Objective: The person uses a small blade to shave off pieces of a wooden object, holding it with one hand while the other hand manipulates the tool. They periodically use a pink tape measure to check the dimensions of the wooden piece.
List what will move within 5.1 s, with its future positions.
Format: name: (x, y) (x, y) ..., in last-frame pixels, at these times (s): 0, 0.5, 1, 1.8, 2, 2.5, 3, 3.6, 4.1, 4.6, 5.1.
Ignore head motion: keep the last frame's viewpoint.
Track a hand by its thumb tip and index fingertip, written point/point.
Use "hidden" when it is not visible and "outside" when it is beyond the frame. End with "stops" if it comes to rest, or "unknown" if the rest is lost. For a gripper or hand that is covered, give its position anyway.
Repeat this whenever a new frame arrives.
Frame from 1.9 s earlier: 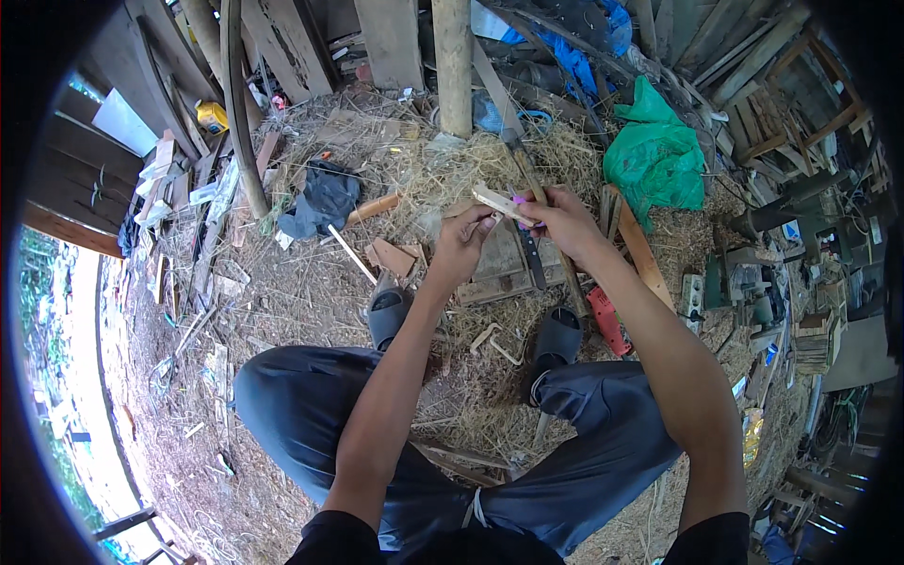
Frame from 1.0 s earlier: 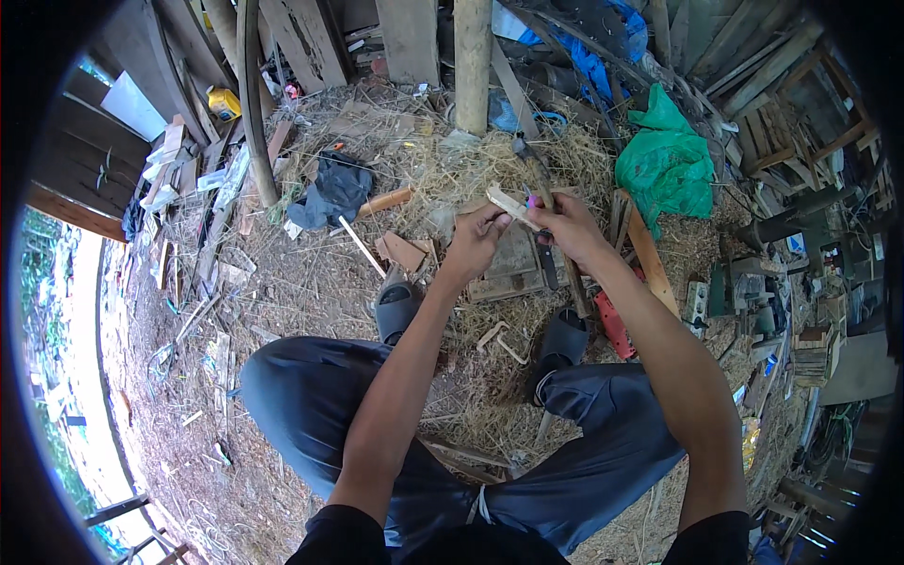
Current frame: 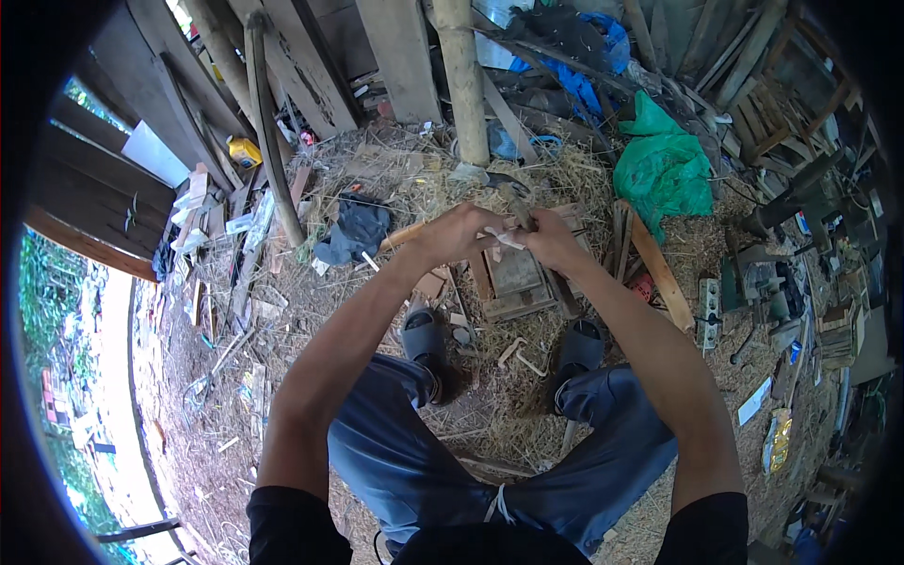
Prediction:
claw hammer with wooden handle: (541, 247) (544, 246) (566, 224) (543, 256) (536, 267) (533, 271) (536, 266) (541, 257) (542, 268) (530, 278) (533, 275)
right hand: (511, 236)/(521, 232) (513, 234)/(521, 226) (547, 210)/(557, 208) (540, 273)/(547, 243) (535, 280)/(539, 249) (534, 282)/(538, 256) (535, 282)/(542, 249) (536, 274)/(545, 242) (540, 280)/(545, 252) (533, 290)/(537, 264) (539, 289)/(541, 263)

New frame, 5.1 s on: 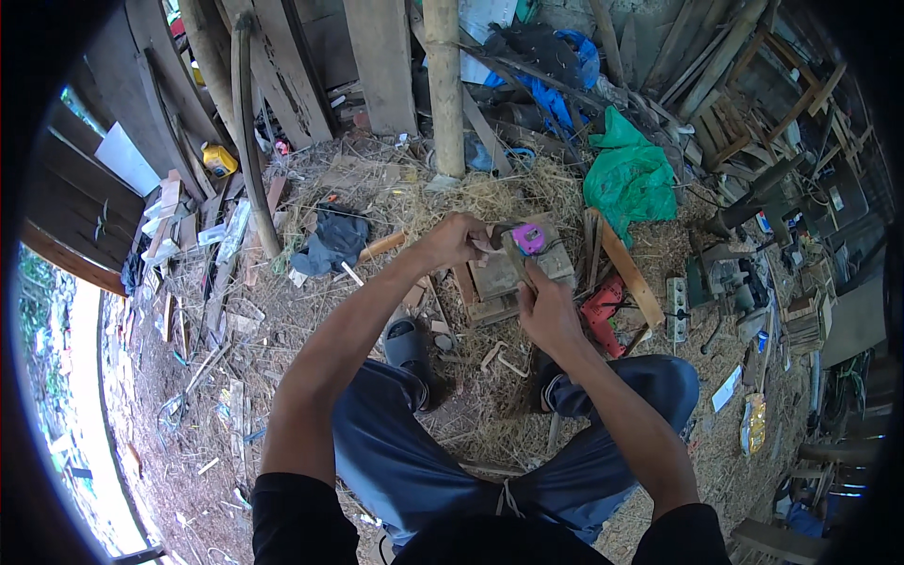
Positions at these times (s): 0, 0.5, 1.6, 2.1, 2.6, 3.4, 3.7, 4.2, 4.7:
small T-shaped wooden piece: (487, 250) (485, 245) (489, 236) (486, 240) (493, 233) (490, 238) (494, 236) (494, 236) (503, 236)
claw hammer with wooden handle: (523, 275) (528, 273) (533, 259) (519, 262) (523, 257) (511, 263) (516, 260) stops
left hand: (481, 260)/(482, 242) (487, 254)/(486, 240) (480, 244)/(487, 239) (481, 228)/(476, 236) (489, 227)/(493, 232) (487, 246)/(487, 238) (497, 246)/(496, 228) (496, 245)/(493, 228) (503, 247)/(504, 231)
right hand: (528, 288)/(529, 264) (530, 281)/(532, 266) (519, 243)/(533, 238) (505, 252)/(519, 241) (506, 247)/(524, 234) (493, 253)/(511, 240) (498, 251)/(516, 236) stops

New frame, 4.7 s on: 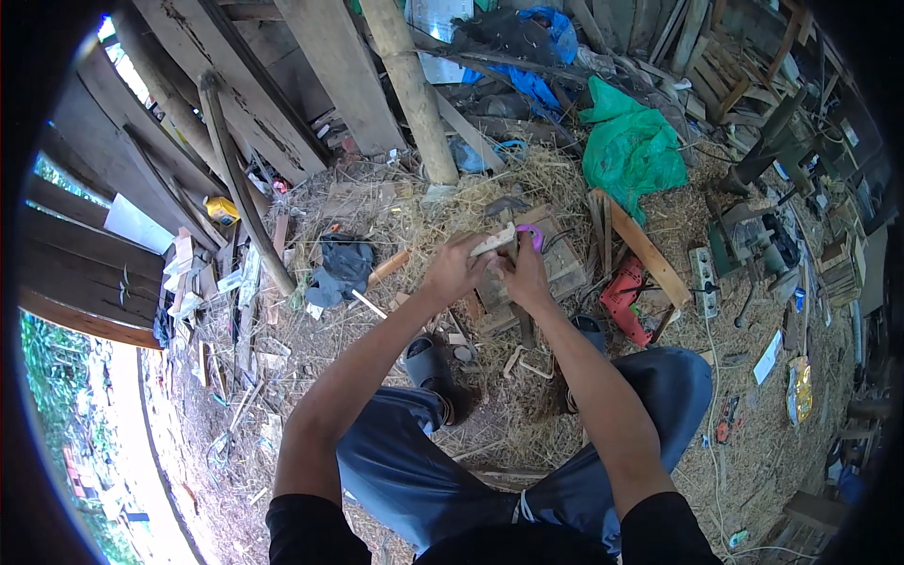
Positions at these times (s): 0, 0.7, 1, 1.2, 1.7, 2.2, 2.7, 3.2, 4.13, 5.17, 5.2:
small T-shaped wooden piece: (493, 243) (492, 242) (497, 245) (499, 246) (509, 249) (508, 255) (508, 248) (505, 248) (501, 244) (500, 227) (501, 227)
claw hammer with wooden handle: (517, 266) (521, 265) (522, 266) (527, 268) (583, 241) (539, 285) (541, 273) (534, 268) (536, 265) (553, 257) (554, 257)
left hand: (492, 256)/(492, 238) (480, 251)/(482, 251) (480, 246)/(480, 252) (485, 248)/(481, 256) (500, 251)/(495, 258) (507, 250)/(495, 256) (502, 247)/(487, 249) (493, 248)/(485, 252) (492, 246)/(488, 252) (476, 221)/(472, 241) (475, 220)/(472, 240)
right hand: (496, 259)/(513, 239) (495, 259)/(515, 238) (497, 259)/(516, 234) (500, 262)/(518, 235) (568, 233)/(571, 215) (538, 287)/(544, 266) (536, 277)/(543, 253) (528, 275)/(537, 251) (529, 274)/(538, 245) (512, 263)/(533, 231) (511, 264)/(532, 230)

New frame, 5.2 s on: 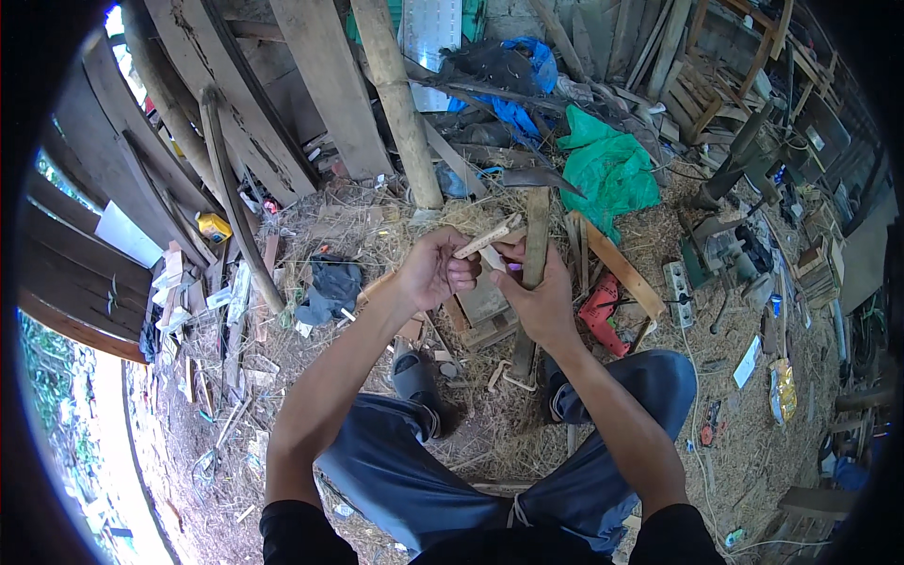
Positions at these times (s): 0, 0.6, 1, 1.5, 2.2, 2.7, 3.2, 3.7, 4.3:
small T-shaped wooden piece: (487, 243) (458, 245) (470, 260) (470, 264) (480, 261) (471, 222) (474, 251) (459, 241) (449, 243)
claw hammer with wooden handle: (534, 268) (537, 269) (519, 283) (506, 288) (517, 283) (537, 258) (547, 270) (575, 268) (556, 274)
left hand: (465, 237)/(462, 254) (438, 242)/(439, 245) (458, 266)/(461, 270) (467, 258)/(465, 266) (468, 265)/(468, 268) (449, 231)/(456, 246) (466, 240)/(471, 233) (427, 226)/(433, 220) (422, 231)/(426, 226)
right hand: (497, 275)/(515, 245) (523, 259)/(531, 254) (506, 274)/(514, 281) (501, 285)/(510, 277) (502, 284)/(513, 274) (506, 268)/(523, 243) (510, 280)/(527, 257) (534, 266)/(550, 253) (516, 277)/(533, 264)

